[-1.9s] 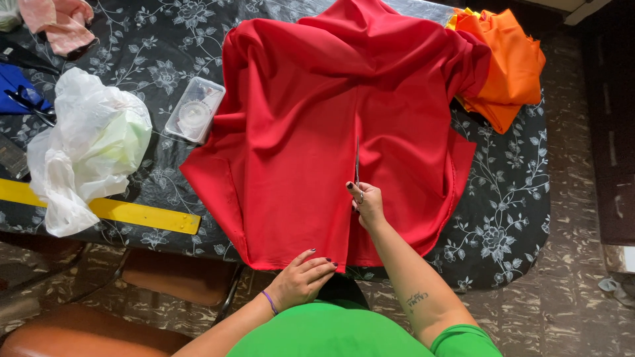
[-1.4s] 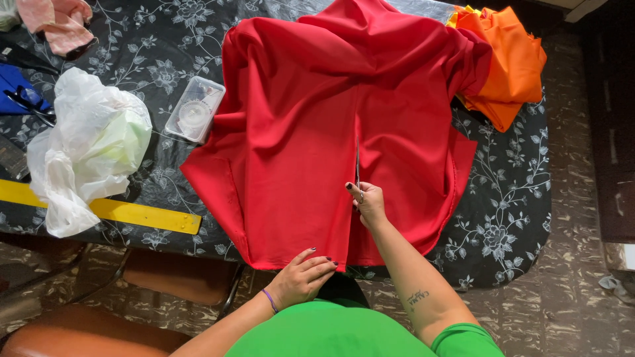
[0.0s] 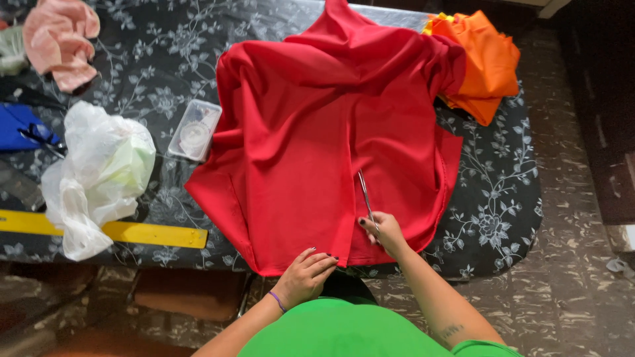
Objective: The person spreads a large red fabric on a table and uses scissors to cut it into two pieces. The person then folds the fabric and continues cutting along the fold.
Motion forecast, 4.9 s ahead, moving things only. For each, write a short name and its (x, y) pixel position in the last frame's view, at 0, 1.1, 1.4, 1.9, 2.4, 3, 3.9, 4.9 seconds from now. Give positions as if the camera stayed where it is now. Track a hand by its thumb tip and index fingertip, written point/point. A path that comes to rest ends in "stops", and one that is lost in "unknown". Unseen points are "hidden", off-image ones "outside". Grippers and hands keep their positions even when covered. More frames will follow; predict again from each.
large red fabric: (327, 154) (340, 145) (353, 145) (355, 144) (351, 127) (352, 136) (349, 120) (353, 119)
metal scissors: (369, 208) (460, 144) (567, 166) (436, 139) (396, 115) (372, 203) (352, 186) (353, 186)
left hand: (324, 273)/(337, 267) (297, 198)/(279, 169) (291, 203)/(272, 172) (317, 141)/(324, 125) (312, 115)/(304, 94) (335, 194)/(338, 171) (336, 172)/(338, 171) (337, 172)/(340, 171)
right hand: (358, 219)/(368, 228) (455, 165)/(460, 157) (540, 192)/(546, 185) (426, 159)/(440, 149) (390, 134)/(403, 113) (368, 211)/(363, 215) (343, 191)/(346, 202) (342, 192)/(344, 200)

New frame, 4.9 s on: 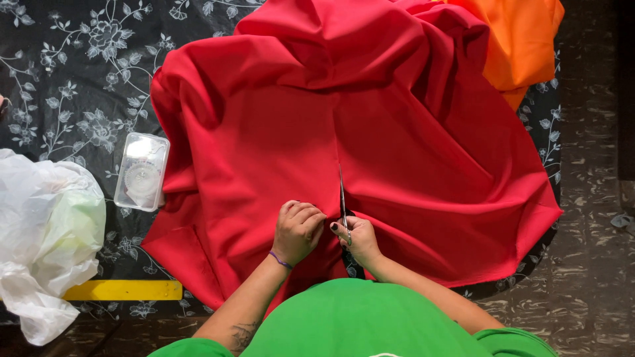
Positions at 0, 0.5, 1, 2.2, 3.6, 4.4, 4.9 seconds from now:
metal scissors: (344, 212) (343, 211) (344, 205) (344, 194) (344, 174) stops
right hand: (331, 222)/(335, 229) (330, 222)/(335, 228) (332, 211)/(336, 221) (330, 202)/(334, 211) (332, 181)/(339, 193) stops

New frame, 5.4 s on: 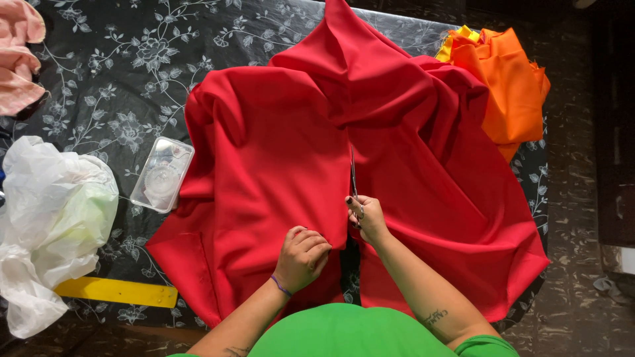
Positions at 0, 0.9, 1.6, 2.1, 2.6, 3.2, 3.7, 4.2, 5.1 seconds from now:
large red fabric: (347, 171) (343, 170) (342, 170) (341, 170) (341, 172) (345, 191) (337, 209) (328, 201) (331, 168)
metal scissors: (355, 190) (355, 182) (355, 184) (355, 186) (355, 188) (449, 220) (395, 285) (443, 215) (411, 111)
left hand: (327, 248)/(330, 248) (327, 249)/(329, 250) (327, 249)/(329, 250) (326, 250)/(328, 250) (327, 249)/(328, 250) (272, 262)/(263, 225) (283, 299)/(272, 258) (275, 243)/(266, 226) (284, 106)/(277, 105)
right hand: (345, 194)/(348, 207) (345, 187)/(351, 201) (344, 190)/(350, 202) (344, 192)/(350, 201) (343, 196)/(354, 207) (437, 239)/(454, 229) (403, 309)/(398, 292) (429, 235)/(438, 227) (409, 133)/(411, 127)

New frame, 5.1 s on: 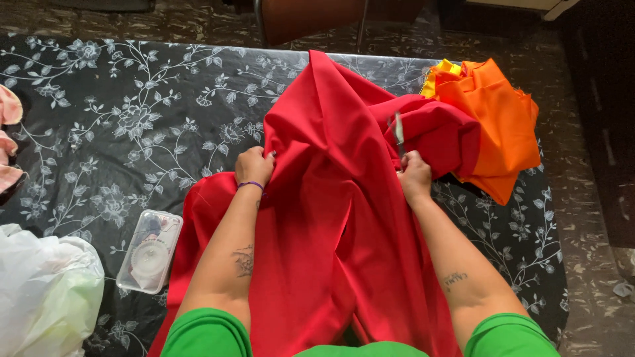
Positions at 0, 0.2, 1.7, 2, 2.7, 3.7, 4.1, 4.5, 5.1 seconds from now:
large red fabric: (327, 213) (337, 210) (341, 209) (342, 209) (335, 213) (326, 217) (330, 209) stops
metal scissors: (401, 149) (476, 131) (364, 233) (340, 257) (342, 264) (347, 262) (343, 254) (339, 255) (338, 256)
left hand: (273, 156)/(266, 155) (232, 128)/(233, 133) (315, 234)/(319, 227) (318, 245)/(319, 246) (323, 271)/(327, 265) (296, 233)/(302, 230) (324, 244)/(313, 243) (332, 259)/(325, 257) (338, 280)/(328, 265)
right hand: (401, 170)/(403, 164) (446, 150)/(459, 140) (352, 244)/(349, 236) (342, 266)/(332, 274) (340, 271)/(333, 282) (343, 289)/(338, 282) (341, 276)/(334, 277) (336, 275)/(329, 280) (330, 276)/(329, 279)

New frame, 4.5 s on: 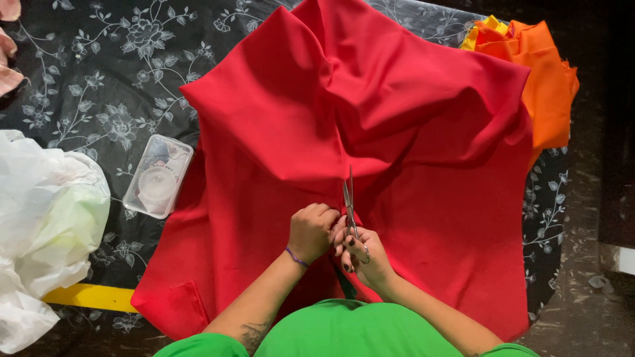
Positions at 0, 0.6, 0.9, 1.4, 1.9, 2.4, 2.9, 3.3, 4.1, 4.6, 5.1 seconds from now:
metal scissors: (351, 216) (349, 216) (356, 217) (359, 218) (358, 214) (356, 212) (351, 205) stops
left hand: (343, 219)/(336, 216) (349, 240)/(339, 224) (334, 225)/(337, 216) (336, 144)/(350, 144) (339, 149)/(349, 148) (342, 134)/(345, 136) (341, 133)/(344, 136) (341, 132)/(343, 134) (340, 136)/(343, 135) (340, 163)/(353, 156) (342, 167)/(346, 157)
right hand: (347, 234)/(337, 239) (340, 235)/(337, 238) (349, 235)/(342, 236) (353, 242)/(345, 239) (351, 238)/(343, 235) (346, 235)/(342, 232) (338, 228)/(337, 222) stops

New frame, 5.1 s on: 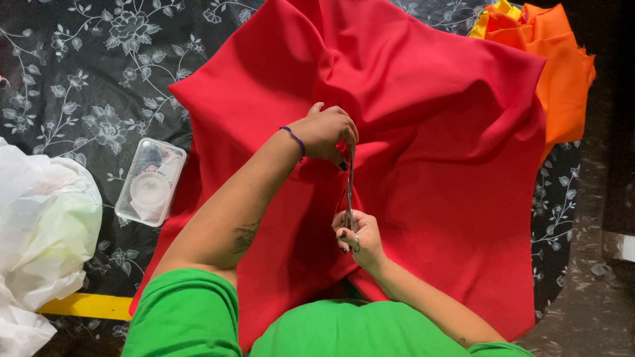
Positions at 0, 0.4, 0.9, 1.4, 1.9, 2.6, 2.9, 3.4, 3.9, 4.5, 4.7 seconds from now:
left hand: (342, 170)/(345, 159) (341, 170)/(346, 157) (340, 167)/(347, 155) (334, 142)/(348, 142) (337, 135)/(343, 136) (337, 129)/(343, 132) (335, 129)/(343, 130) (328, 158)/(331, 146) (314, 177)/(312, 166) (315, 177)/(317, 176) (314, 178)/(317, 177)

